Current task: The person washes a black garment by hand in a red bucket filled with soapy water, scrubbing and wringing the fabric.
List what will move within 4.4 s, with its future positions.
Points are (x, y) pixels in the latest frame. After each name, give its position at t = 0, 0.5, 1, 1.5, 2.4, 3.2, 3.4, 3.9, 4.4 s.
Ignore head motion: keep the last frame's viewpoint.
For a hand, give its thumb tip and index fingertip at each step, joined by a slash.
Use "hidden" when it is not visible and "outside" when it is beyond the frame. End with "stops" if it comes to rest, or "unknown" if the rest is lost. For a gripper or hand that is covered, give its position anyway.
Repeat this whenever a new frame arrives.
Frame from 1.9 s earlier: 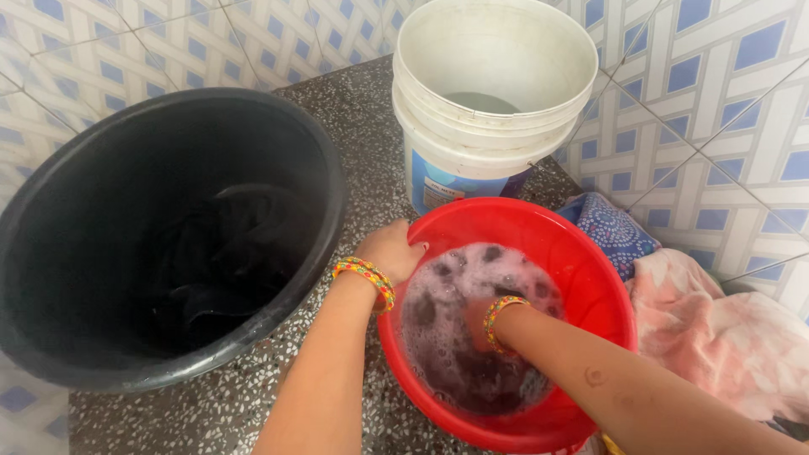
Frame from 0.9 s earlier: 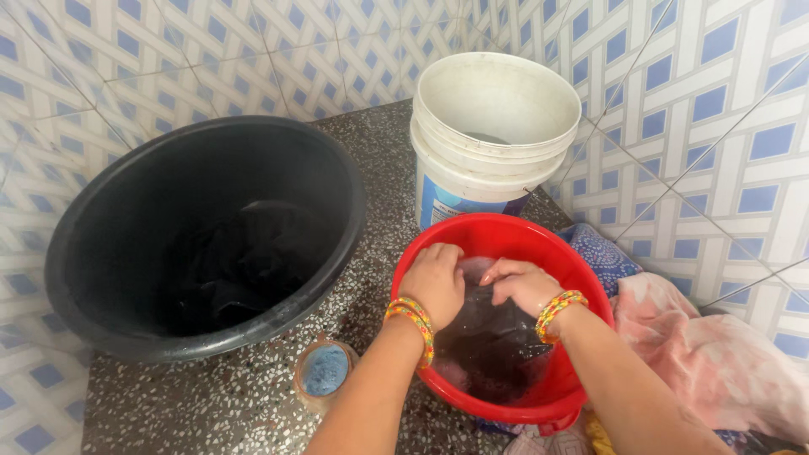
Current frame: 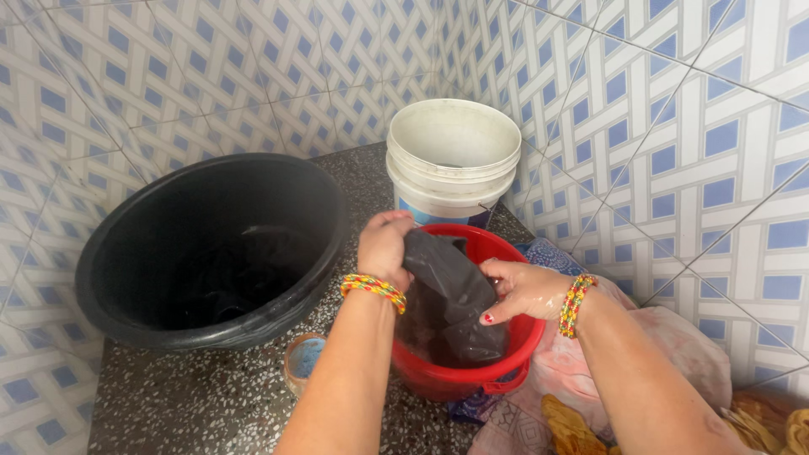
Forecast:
black garment: (449, 297) (469, 301) (473, 304) (453, 299) (448, 349) (449, 332) (461, 326) (441, 319) (435, 345)
left hand: (413, 221)/(410, 217) (401, 224)/(393, 207) (445, 211)/(440, 201) (438, 186)/(441, 174) (420, 257)/(435, 263) (424, 242)/(439, 253) (444, 239)/(463, 249) (399, 254)/(385, 240) (388, 261)/(385, 264)
right hand: (484, 316)/(463, 272) (525, 254)/(527, 244) (484, 264)/(482, 250) (458, 300)/(452, 261) (419, 260)/(430, 275) (429, 245)/(443, 266) (458, 241)/(464, 258) (429, 324)/(441, 277) (444, 366)/(425, 331)

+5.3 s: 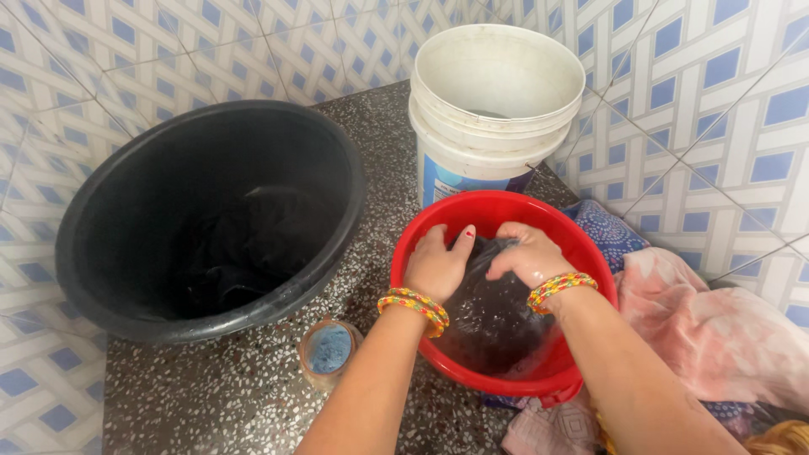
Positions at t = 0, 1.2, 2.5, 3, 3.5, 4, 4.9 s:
black garment: (490, 310) (524, 320) (500, 280) (504, 275) (511, 289) (515, 272) (472, 306)
left hand: (470, 233)/(443, 224) (540, 318)/(550, 287) (489, 245)/(491, 205) (498, 254)/(500, 191) (485, 259)/(498, 196) (453, 208)/(464, 237) (431, 188)/(436, 214)
right hand: (493, 276)/(495, 246) (524, 309)/(491, 272) (525, 259)/(507, 202) (580, 259)/(575, 221) (567, 225)/(552, 205) (428, 315)/(456, 310) (536, 341)/(524, 331)

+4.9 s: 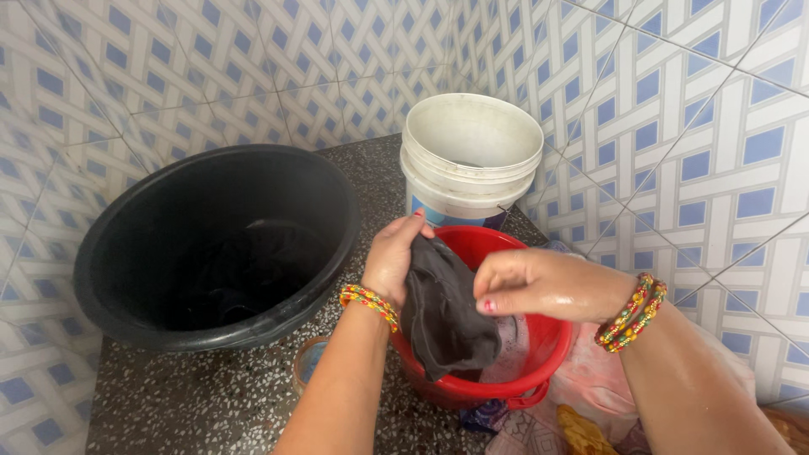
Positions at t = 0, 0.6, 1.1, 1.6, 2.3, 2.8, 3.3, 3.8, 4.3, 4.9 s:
black garment: (445, 310) (477, 327) (499, 313) (488, 325) (455, 304) (452, 291) (449, 322) (459, 304) (472, 303) (473, 302)
left hand: (414, 211)/(418, 232) (453, 244)/(453, 243) (469, 275)/(473, 285) (473, 246)/(489, 252) (434, 223)/(444, 227) (417, 208)/(409, 208) (458, 256)/(459, 263) (446, 280)/(441, 286) (451, 283)/(447, 289) (442, 276)/(437, 270)
right hand: (491, 327)/(484, 323) (485, 300)/(470, 278) (513, 259)/(507, 242) (524, 273)/(501, 247) (469, 257)/(474, 243) (492, 273)/(491, 252) (441, 301)/(452, 250) (442, 357)/(421, 326) (439, 371)/(433, 349) (486, 260)/(483, 254)

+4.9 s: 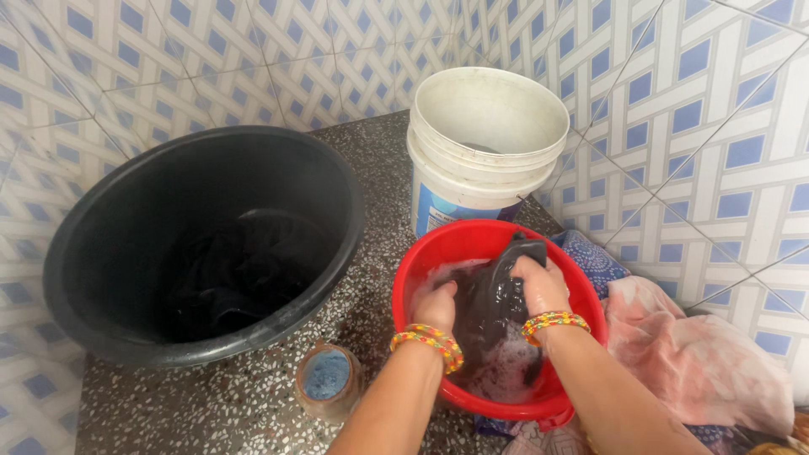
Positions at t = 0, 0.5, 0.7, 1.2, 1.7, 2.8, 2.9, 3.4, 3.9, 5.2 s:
black garment: (493, 310) (464, 296) (497, 307) (491, 310) (475, 321) (480, 343) (480, 336) (483, 305) (493, 305) (474, 316)
left hand: (458, 281)/(451, 271) (453, 259)/(471, 267) (472, 258)/(483, 260) (468, 242)/(483, 248) (462, 294)/(454, 285) (462, 330)/(454, 324) (453, 337)/(448, 332) (446, 292)/(458, 288) (457, 291)/(459, 291) (458, 279)/(465, 276)
right hand: (509, 266)/(504, 257) (449, 289)/(450, 271) (496, 256)/(505, 252) (498, 270)/(506, 253) (489, 326)/(480, 288) (475, 320)/(471, 314) (475, 311)/(454, 290) (444, 370)/(441, 358) (456, 364)/(454, 356) (485, 302)/(484, 285)

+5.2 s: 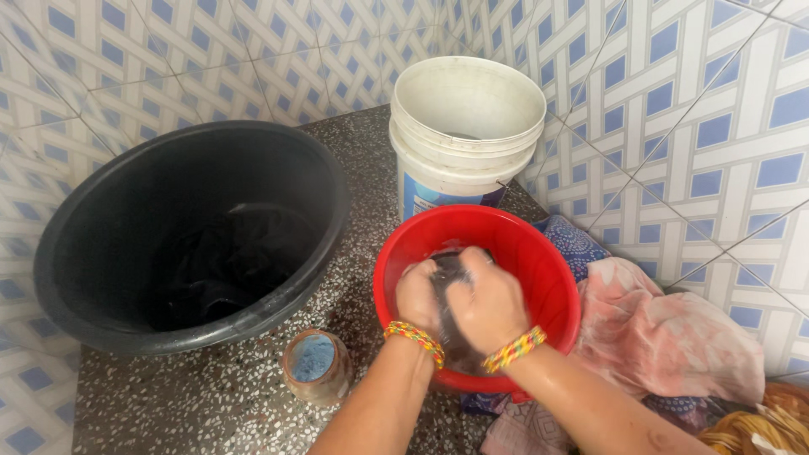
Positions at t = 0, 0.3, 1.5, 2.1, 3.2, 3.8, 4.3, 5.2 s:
black garment: (453, 297) (465, 296) (482, 314) (468, 301) (481, 332) (486, 289) (476, 306) (516, 276)
left hand: (437, 263)/(445, 259) (445, 259)/(437, 258) (443, 268)/(448, 277) (454, 252)/(447, 250) (468, 280)/(474, 271) (414, 233)/(434, 230) (438, 243)/(421, 247) (484, 273)/(461, 268)
right hand: (462, 282)/(460, 266) (486, 264)/(484, 257) (493, 275)/(483, 265) (477, 247)/(477, 261) (484, 305)/(481, 288) (530, 236)/(511, 224) (475, 286)/(463, 238) (589, 209)/(580, 178)

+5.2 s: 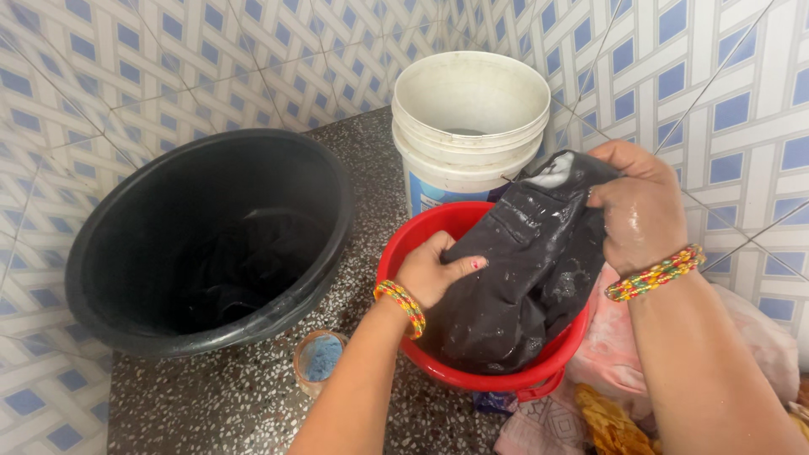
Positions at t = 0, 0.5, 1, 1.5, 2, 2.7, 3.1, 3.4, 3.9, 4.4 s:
black garment: (518, 272) (499, 283) (492, 299) (512, 246) (466, 283) (472, 292) (485, 289) (486, 293) (466, 317) (485, 280)
left hand: (486, 269)/(465, 264) (486, 213)/(479, 206) (475, 250)/(458, 241) (436, 225)/(429, 221) (450, 242)/(451, 228) (447, 273)/(449, 264) (445, 266)/(449, 258) (424, 256)/(422, 229) (423, 262)/(422, 247) (422, 263)/(420, 248)
right hand: (590, 200)/(580, 169) (514, 236)/(517, 166) (495, 235)/(499, 221) (588, 156)/(611, 144) (445, 297)/(451, 212) (454, 350)/(458, 304) (460, 343)/(468, 317) (475, 331)/(477, 321) (457, 342)/(456, 330) (515, 238)/(524, 229)

